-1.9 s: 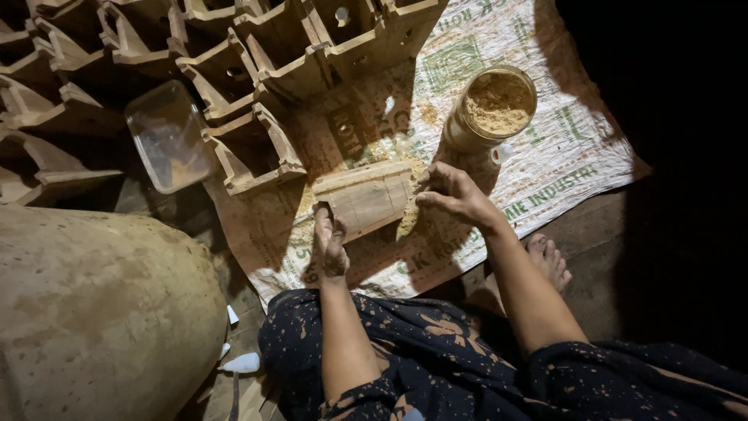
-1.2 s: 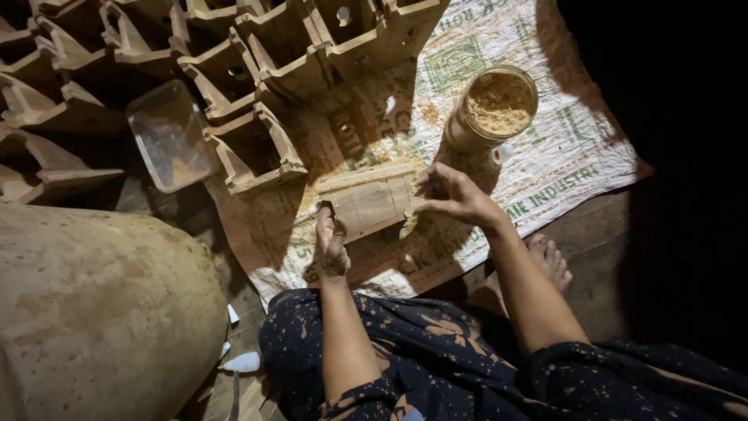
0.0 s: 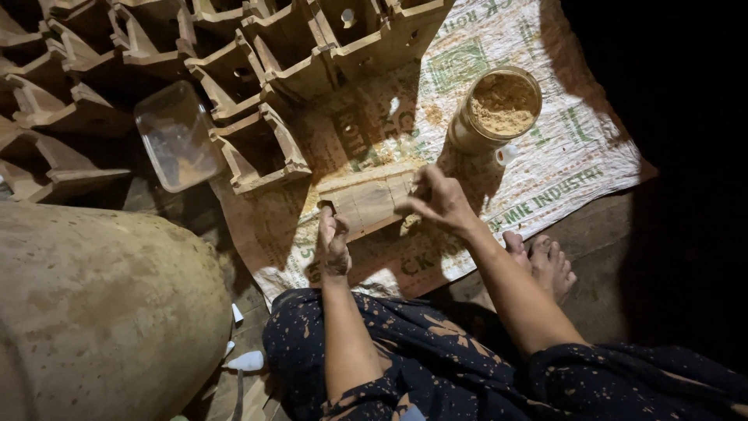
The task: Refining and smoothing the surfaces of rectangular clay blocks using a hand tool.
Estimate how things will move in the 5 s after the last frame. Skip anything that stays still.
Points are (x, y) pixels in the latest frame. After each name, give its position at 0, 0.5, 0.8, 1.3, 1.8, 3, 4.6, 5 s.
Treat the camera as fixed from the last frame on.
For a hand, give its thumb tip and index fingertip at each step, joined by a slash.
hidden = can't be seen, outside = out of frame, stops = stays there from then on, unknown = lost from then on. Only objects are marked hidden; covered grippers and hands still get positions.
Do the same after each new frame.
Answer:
rectangular tan hollow block: (367, 200) (345, 194) (353, 194) (363, 200) (369, 198) (373, 198) (368, 191) (354, 188)
left hand: (339, 219)/(336, 205) (314, 221)/(323, 212) (316, 223)/(319, 213) (331, 209)/(341, 212) (338, 207)/(338, 200) (334, 214)/(332, 197) (321, 216)/(336, 200) (305, 221)/(321, 204)
right hand: (399, 202)/(412, 178) (411, 178)/(405, 180) (412, 183)/(413, 177) (392, 210)/(400, 203) (396, 205)/(409, 172) (397, 213)/(409, 162) (367, 222)/(367, 220) (470, 207)/(472, 206)

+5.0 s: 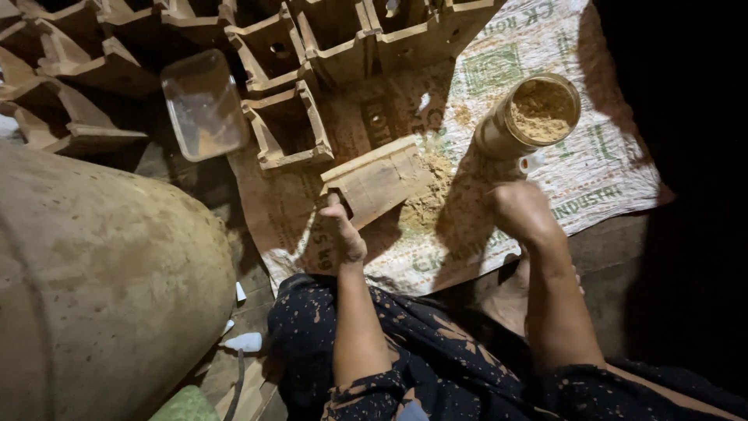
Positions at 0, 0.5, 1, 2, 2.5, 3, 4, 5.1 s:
rectangular tan hollow block: (376, 181) (372, 185) (371, 183) (395, 188) (395, 191) (393, 189) (411, 191) (401, 190)
left hand: (325, 208)/(341, 194) (322, 214)/(341, 193) (313, 221)/(339, 210) (346, 205)/(365, 202) (349, 207)/(367, 211) (348, 209)/(359, 211) (373, 211)/(379, 201) (362, 215)/(372, 211)
right hand: (490, 212)/(491, 212) (510, 197)/(510, 196) (471, 185)/(462, 175) (401, 212)/(403, 193) (394, 215)/(398, 199) (400, 215)/(390, 210) (383, 227)/(386, 186) (411, 201)/(440, 159)

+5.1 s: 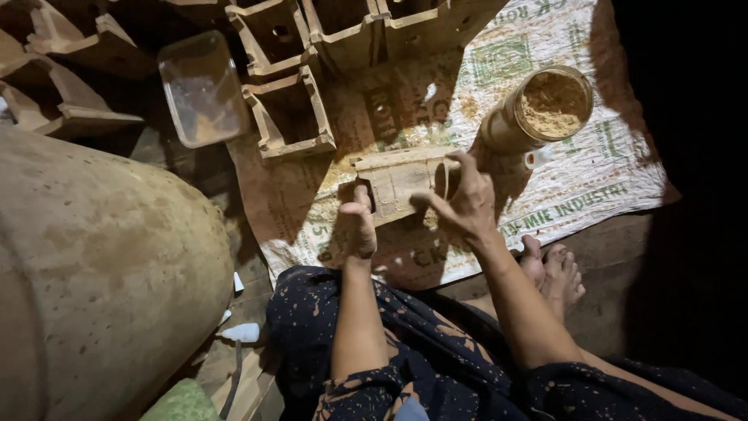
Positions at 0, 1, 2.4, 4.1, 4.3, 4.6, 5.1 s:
rectangular tan hollow block: (404, 182) (401, 184) (408, 185) (382, 174) (387, 173) (395, 178) (405, 174)
left hand: (364, 206)/(373, 203) (354, 205)/(356, 182) (362, 198)/(375, 182) (351, 203)/(345, 187) (348, 202)/(347, 183) (357, 216)/(353, 192) (374, 204)/(378, 193)
right hand: (416, 193)/(447, 151) (436, 195)/(450, 155) (403, 194)/(424, 162) (465, 194)/(453, 178) (455, 183)/(458, 182) (442, 194)/(436, 188) (388, 213)/(394, 204)

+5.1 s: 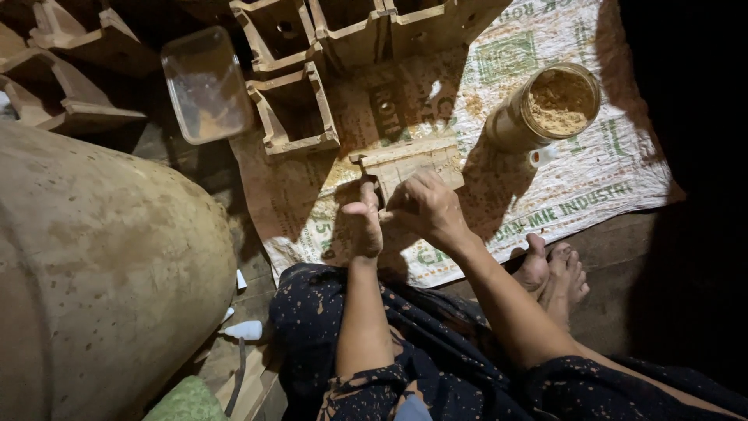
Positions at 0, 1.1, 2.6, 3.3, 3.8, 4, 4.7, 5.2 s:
rectangular tan hollow block: (407, 171) (407, 177) (414, 187) (415, 182) (410, 177) (400, 173) stops
small white glue bottle: (541, 156) (541, 156) (541, 156) (541, 156) (541, 156) (541, 156) (586, 172) (452, 194)
left hand: (375, 201)/(379, 190) (340, 201)/(367, 178) (359, 211)/(360, 189) (358, 220)/(358, 182) (352, 219)/(359, 178) (353, 214)/(351, 186) (359, 224)/(355, 189) (359, 217)/(351, 192)
right hand: (391, 210)/(396, 201) (401, 196)/(403, 185) (414, 193)/(435, 163) (400, 193)/(404, 175) (521, 168)/(534, 160) (594, 173)/(612, 162) (569, 165)/(589, 157) (439, 199)/(450, 183)

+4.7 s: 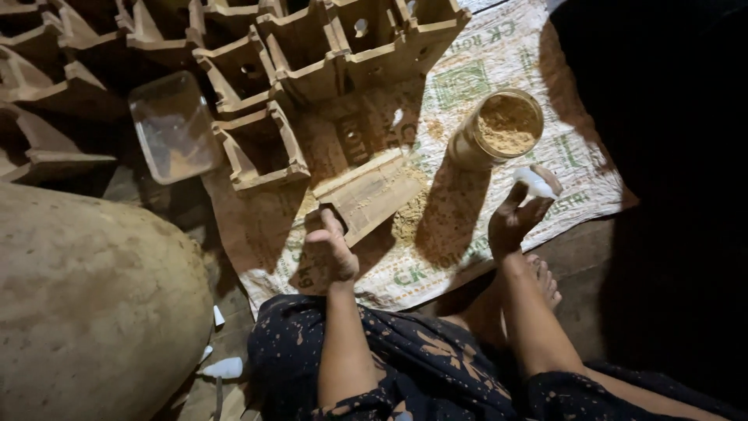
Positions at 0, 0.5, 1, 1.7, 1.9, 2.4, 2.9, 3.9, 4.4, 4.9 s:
small white glue bottle: (534, 184) (415, 211) (379, 244) (371, 253) (370, 254) (368, 255) (367, 255) (380, 244) (390, 236) (399, 232)
left hand: (329, 246)/(324, 212) (328, 239)/(319, 215) (303, 236)/(326, 205) (308, 233)/(326, 208) (306, 236)/(325, 205) (305, 234)/(327, 200) (323, 231)/(327, 214) (301, 238)/(321, 206) (299, 243)/(319, 208) (302, 245)/(317, 209)
right hand: (518, 177)/(535, 169) (403, 217)/(412, 200) (386, 246)/(382, 238) (383, 250)/(377, 248) (383, 252)/(376, 250) (380, 257)/(374, 254) (378, 255)/(370, 254) (388, 244)/(383, 243) (398, 237)/(393, 236) (411, 232)/(404, 232)

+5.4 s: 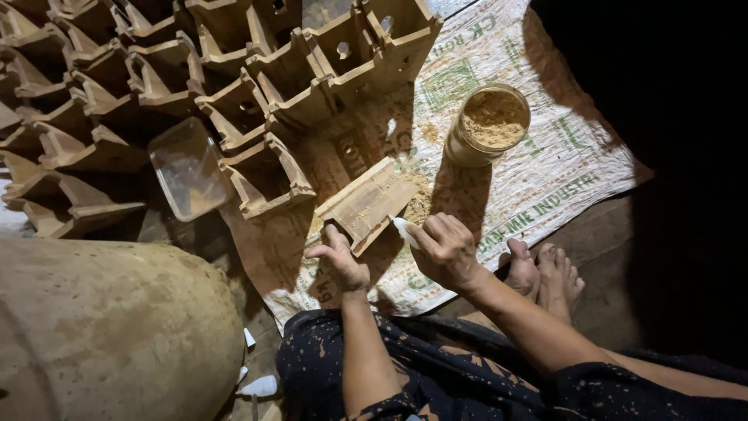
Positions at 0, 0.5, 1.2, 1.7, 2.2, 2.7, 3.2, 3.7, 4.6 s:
small white glue bottle: (407, 232) (412, 226) (418, 220) (423, 214) (431, 208) (397, 239) (398, 239) (412, 224) (427, 210)
left hand: (330, 241)/(341, 230) (308, 258)/(326, 226) (332, 241)/(335, 229) (310, 257)/(326, 223) (315, 251)/(326, 226) (318, 243)/(318, 217) (302, 255)/(316, 220) (310, 254)/(318, 219) (305, 265)/(321, 252)
right hand: (416, 228)/(410, 230) (423, 224)/(417, 224) (426, 218)/(425, 221) (431, 214)/(429, 214) (432, 212)/(435, 206) (410, 237)/(409, 239) (408, 236)/(406, 238) (420, 222)/(419, 223) (430, 214)/(433, 209)

